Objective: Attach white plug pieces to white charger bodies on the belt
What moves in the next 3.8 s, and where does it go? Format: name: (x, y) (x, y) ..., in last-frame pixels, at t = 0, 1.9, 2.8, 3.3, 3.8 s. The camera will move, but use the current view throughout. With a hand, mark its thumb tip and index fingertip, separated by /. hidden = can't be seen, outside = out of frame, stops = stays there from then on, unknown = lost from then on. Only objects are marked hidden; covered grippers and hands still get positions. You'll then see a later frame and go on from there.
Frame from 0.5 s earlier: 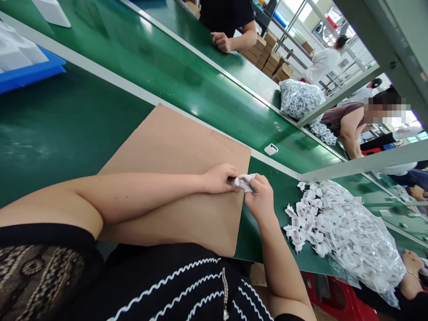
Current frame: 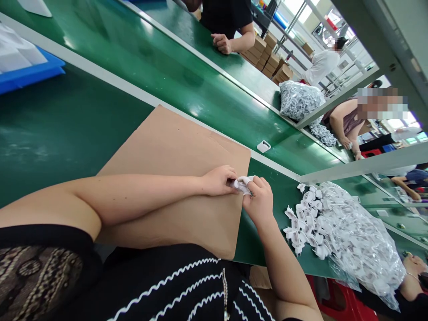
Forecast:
white charger body: (235, 184) (200, 94) stops
white two-pin plug piece: (241, 185) (200, 85) stops
white charger body: (263, 146) (251, 143) (250, 181) (249, 182) (245, 180)
white two-pin plug piece: hidden hidden (259, 183) (266, 180) (248, 180)
left hand: (239, 192)/(236, 188) (244, 146)/(244, 139) (242, 187)/(242, 179) (245, 186)/(243, 180) (245, 188)/(245, 183)

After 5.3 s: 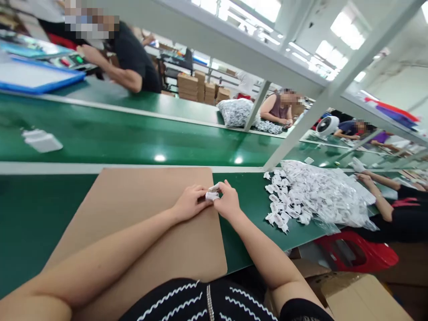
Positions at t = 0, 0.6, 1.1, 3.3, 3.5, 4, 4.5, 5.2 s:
white charger body: (209, 196) (215, 175) outside stops
white two-pin plug piece: (213, 194) (225, 174) (95, 143) stops
white charger body: hidden hidden (218, 161) (218, 161) (218, 161) (218, 161) (206, 160) (210, 187)
white two-pin plug piece: hidden hidden hidden hidden hidden (267, 188) (243, 182) (230, 188)
left hand: (213, 200)/(214, 198) (206, 176)/(201, 171) (194, 149)/(172, 139) unknown
right hand: (216, 198)/(212, 194) (214, 188)/(220, 179) (210, 191)/(217, 181) (215, 184)/(214, 194) (225, 185)/(221, 189) (270, 190)/(267, 185) (246, 187)/(241, 182) (233, 190)/(229, 186)

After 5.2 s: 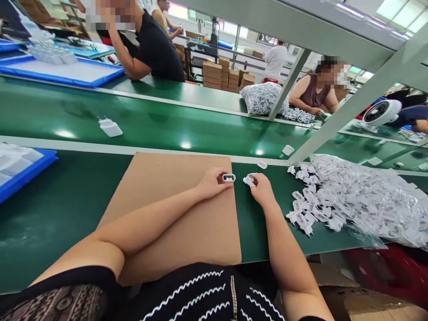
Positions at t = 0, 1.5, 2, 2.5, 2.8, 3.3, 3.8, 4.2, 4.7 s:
white charger body: (229, 177) (226, 179) (224, 180) (194, 139) (128, 138) stops
white two-pin plug piece: (248, 180) (216, 176) (219, 180) (193, 134) (124, 132) stops
white charger body: (288, 150) (288, 150) (288, 150) (288, 150) (288, 150) (251, 153) (234, 193) (222, 182) (220, 183)
white two-pin plug piece: hidden hidden hidden (256, 170) (251, 171) (247, 175) (246, 182) (240, 176) (227, 181)
left hand: (232, 184)/(230, 177) (233, 185)/(230, 182) (233, 185)/(230, 181) (199, 144)/(193, 138) (235, 144)/(229, 129) (245, 156)/(247, 150) (223, 194)/(232, 175) (228, 189)/(225, 184) (228, 190)/(225, 186)
right hand: (252, 182)/(248, 178) (240, 180)/(234, 180) (238, 175)/(237, 165) (255, 174)/(257, 165) (252, 174)/(252, 166) (247, 177)/(249, 168) (248, 185)/(248, 179) (238, 174)/(237, 171) (235, 184)/(225, 182)

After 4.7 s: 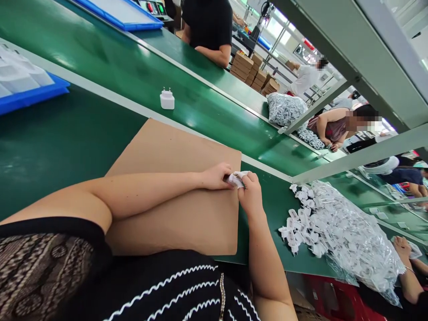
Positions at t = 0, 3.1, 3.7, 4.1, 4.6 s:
white charger body: (231, 179) hidden hidden hidden (116, 60)
left hand: (234, 188)/(231, 184) (250, 184)/(251, 185) (243, 176)/(242, 176) (243, 176)/(241, 176) (252, 168)/(247, 171)

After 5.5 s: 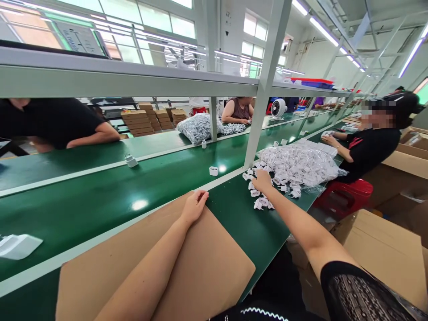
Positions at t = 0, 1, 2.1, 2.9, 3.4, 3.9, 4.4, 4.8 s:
white charger body: (213, 170) (213, 170) (183, 181) (197, 223) (191, 225) (189, 227) (187, 228) (190, 233)
white two-pin plug piece: hidden (208, 178) (242, 199) (188, 232) (162, 248) (162, 245) (175, 235) (187, 242)
left hand: (207, 193)/(208, 195) (199, 192)/(197, 185) (188, 182)/(181, 175) (211, 224)/(206, 216) (209, 222)/(206, 219) stops
right hand: (255, 180)/(254, 172) (210, 180)/(211, 172) (226, 193)/(226, 184) (212, 206)/(212, 199) (206, 216)/(197, 213) (210, 213)/(196, 212) (213, 215)/(207, 219) (213, 217)/(206, 218)

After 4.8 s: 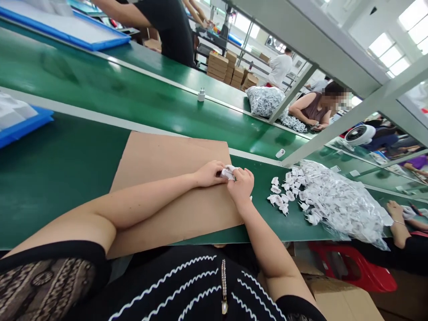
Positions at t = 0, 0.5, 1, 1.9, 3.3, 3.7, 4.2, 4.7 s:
white charger body: (224, 173) (227, 178) (213, 125) (166, 114) stops
white two-pin plug piece: (229, 173) (229, 177) (216, 121) (164, 108) stops
white charger body: (280, 153) (280, 153) (280, 153) (280, 153) (232, 172) (231, 171) (231, 173) (208, 126)
white two-pin plug piece: (246, 203) (246, 203) (255, 176) (248, 175) (235, 173) (234, 175) (233, 174) (206, 123)
left hand: (230, 181)/(226, 178) (228, 186)/(227, 179) (214, 133)/(210, 130) (245, 149)/(252, 139) (235, 182)/(230, 179) (234, 182)/(230, 179) (235, 181)/(230, 179) (211, 131)/(207, 126)
right hand: (234, 179)/(228, 176) (239, 192)/(241, 175) (252, 177)/(254, 172) (246, 174)/(246, 172) (238, 177)/(233, 170) (240, 179)/(234, 175) (237, 177)/(236, 169) (273, 187)/(276, 182)

